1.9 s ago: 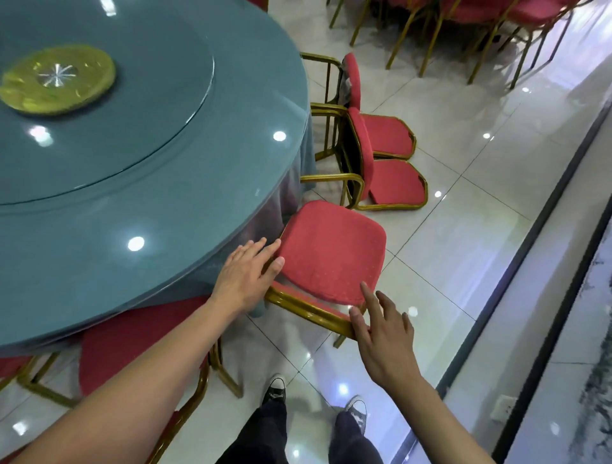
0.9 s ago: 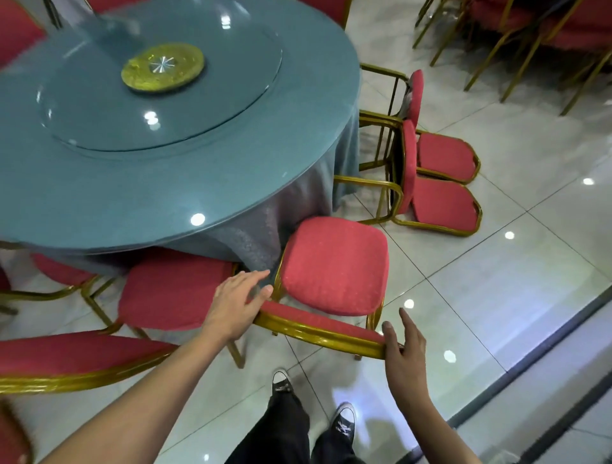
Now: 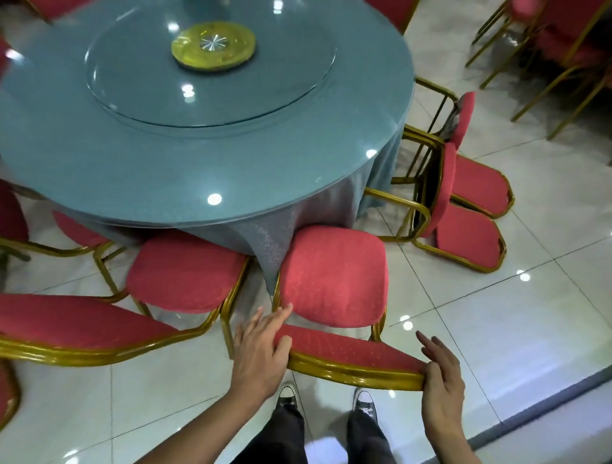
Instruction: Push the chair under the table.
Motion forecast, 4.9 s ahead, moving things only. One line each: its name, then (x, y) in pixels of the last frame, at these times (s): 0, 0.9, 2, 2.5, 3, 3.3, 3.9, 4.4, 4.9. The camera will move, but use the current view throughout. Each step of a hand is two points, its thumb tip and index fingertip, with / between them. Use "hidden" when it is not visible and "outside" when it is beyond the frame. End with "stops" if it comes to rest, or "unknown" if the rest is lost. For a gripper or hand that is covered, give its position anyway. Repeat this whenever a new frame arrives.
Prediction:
red padded chair with gold frame: (333, 295) (324, 285) (318, 266) (316, 262) (308, 253) stops
left hand: (282, 333)/(290, 302) (316, 331)/(308, 300) (335, 277)/(320, 253) (322, 268)/(305, 247) (308, 253)/(290, 235) (305, 246)/(286, 232) (311, 245)/(292, 226) (376, 219)/(363, 197) (514, 203)/(491, 183)
right hand: (436, 365)/(417, 334) (447, 296)/(424, 281) (403, 247)/(393, 226) (397, 239)/(384, 220) (382, 229)/(374, 210) (376, 224)/(369, 208) (384, 223)/(379, 202) (434, 208)/(428, 184) (561, 200)/(554, 178)

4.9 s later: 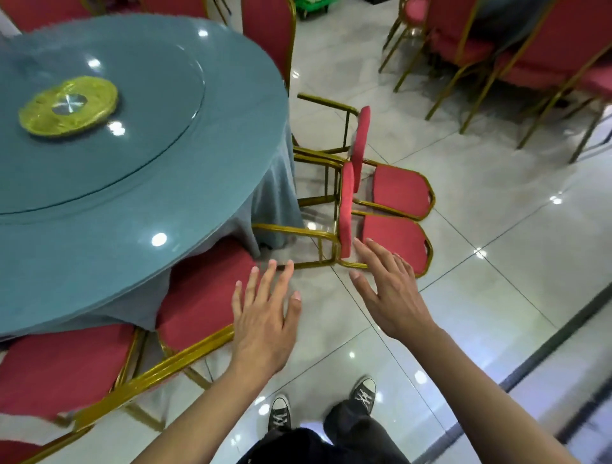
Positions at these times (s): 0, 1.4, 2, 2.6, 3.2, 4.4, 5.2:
left hand: (293, 292)/(288, 260) (522, 123)/(499, 115) (536, 91)/(505, 92) (523, 113)/(490, 114) (493, 139)/(467, 142) (406, 247)/(393, 254) (408, 256)/(394, 258)
right hand: (355, 270)/(357, 239) (551, 128)/(544, 114) (547, 92)/(537, 77) (514, 90)/(492, 84) (473, 115)/(454, 109) (402, 227)/(390, 221) (399, 231)/(388, 221)

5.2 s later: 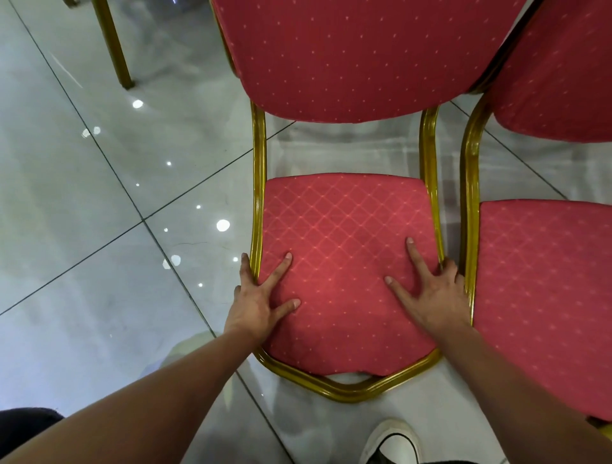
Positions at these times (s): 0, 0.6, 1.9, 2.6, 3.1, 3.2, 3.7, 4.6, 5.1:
red padded chair with gold frame: (349, 144) (311, 145) outside hidden outside outside outside outside outside
left hand: (301, 303)/(288, 256) (208, 293)/(198, 246) unknown
right hand: (387, 276)/(415, 237) (332, 304)/(376, 253) unknown

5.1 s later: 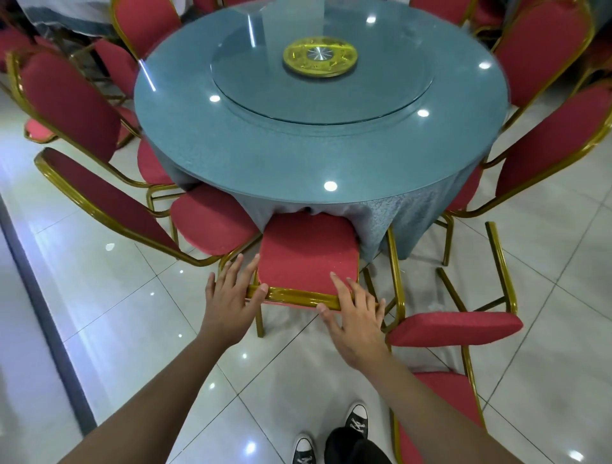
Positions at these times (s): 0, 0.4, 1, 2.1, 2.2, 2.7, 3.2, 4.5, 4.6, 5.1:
red padded chair with gold frame: (449, 344) (449, 344) (449, 344) (449, 344) (449, 344) (449, 344) (449, 344) (430, 359) (434, 363) (472, 396)
left hand: (262, 283)/(258, 256) (273, 305)/(274, 273) (384, 411)/(383, 356) outside outside outside outside (434, 459)/(423, 433) outside/(427, 438) outside
right hand: (324, 301)/(336, 271) (337, 312)/(349, 277) (489, 435)/(505, 381) outside outside outside outside/(548, 454) (479, 458)/(485, 436) outside/(492, 442) outside

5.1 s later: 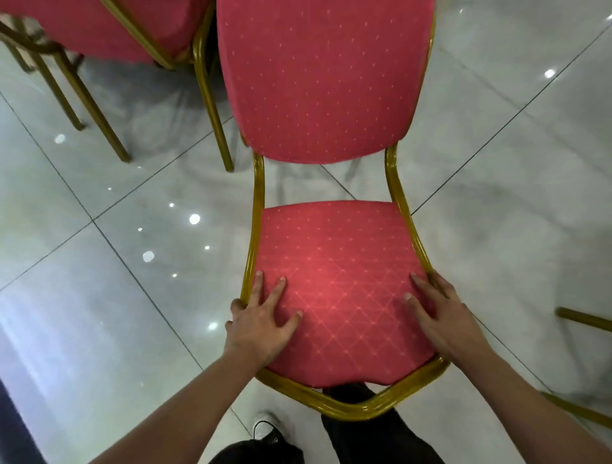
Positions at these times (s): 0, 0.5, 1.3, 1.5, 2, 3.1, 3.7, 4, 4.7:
red padded chair with gold frame: (327, 177) (341, 123) (333, 15) (327, 3) outside outside outside outside outside
left hand: (303, 310)/(282, 275) (378, 291)/(316, 257) unknown
right hand: (405, 294)/(413, 273) (584, 178)/(538, 214) outside unknown

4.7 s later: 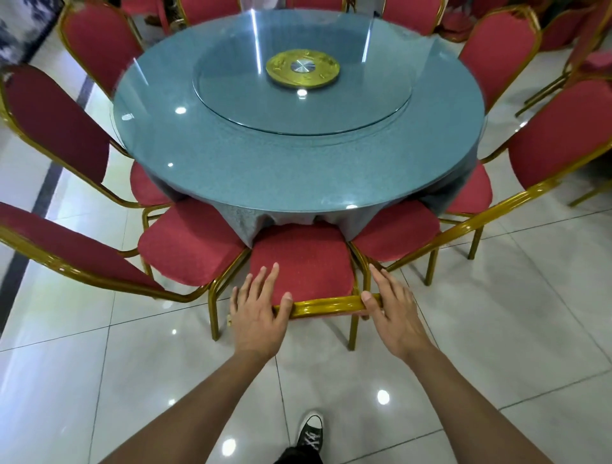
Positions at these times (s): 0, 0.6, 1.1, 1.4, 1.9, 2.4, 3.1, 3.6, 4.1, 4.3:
left hand: (285, 292)/(275, 266) (326, 271)/(314, 249) (512, 209)/(476, 194) outside/(578, 153) outside outside outside outside outside outside
right hand: (368, 291)/(372, 265) (408, 262)/(406, 232) (600, 207)/(590, 174) outside outside outside outside outside outside outside

